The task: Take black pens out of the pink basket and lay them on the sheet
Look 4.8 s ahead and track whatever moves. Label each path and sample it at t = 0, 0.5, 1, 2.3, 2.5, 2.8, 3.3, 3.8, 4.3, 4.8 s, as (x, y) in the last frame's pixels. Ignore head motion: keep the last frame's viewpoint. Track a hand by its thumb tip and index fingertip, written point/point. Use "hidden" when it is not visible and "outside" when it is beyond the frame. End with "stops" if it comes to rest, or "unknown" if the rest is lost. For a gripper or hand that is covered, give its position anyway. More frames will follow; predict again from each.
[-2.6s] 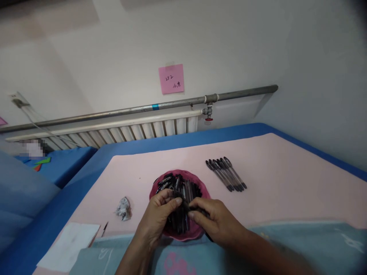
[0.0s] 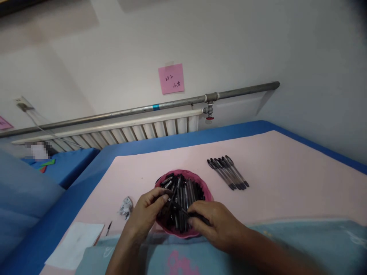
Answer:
black pen: (190, 213) (190, 209) (190, 208) (191, 208) (191, 208) (191, 209) (197, 204) (196, 204) (191, 207) (189, 210)
left hand: (168, 195)/(172, 193) (171, 191)/(170, 187) (174, 190)/(174, 191) (175, 190)/(175, 191) (174, 189)/(175, 189) (174, 191)/(175, 190) (165, 199)/(166, 197) (161, 209)/(165, 205) (159, 189)/(158, 180) (162, 187)/(159, 181)
right hand: (192, 218)/(191, 222) (191, 214)/(191, 217) (191, 213)/(190, 216) (192, 213)/(190, 215) (192, 212)/(190, 214) (192, 213)/(190, 217) (193, 206)/(190, 208) (192, 205)/(190, 208) (192, 212)/(189, 212) (192, 217)/(188, 215)

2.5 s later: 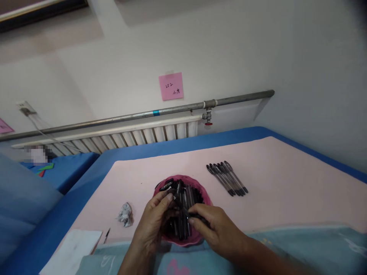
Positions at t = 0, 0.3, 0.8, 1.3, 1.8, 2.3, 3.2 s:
left hand: (173, 195)/(174, 194) (174, 197)/(174, 196) (165, 205)/(165, 203) (160, 215)/(164, 211) (158, 195)/(158, 185) (162, 193)/(159, 186) (162, 194)/(159, 192)

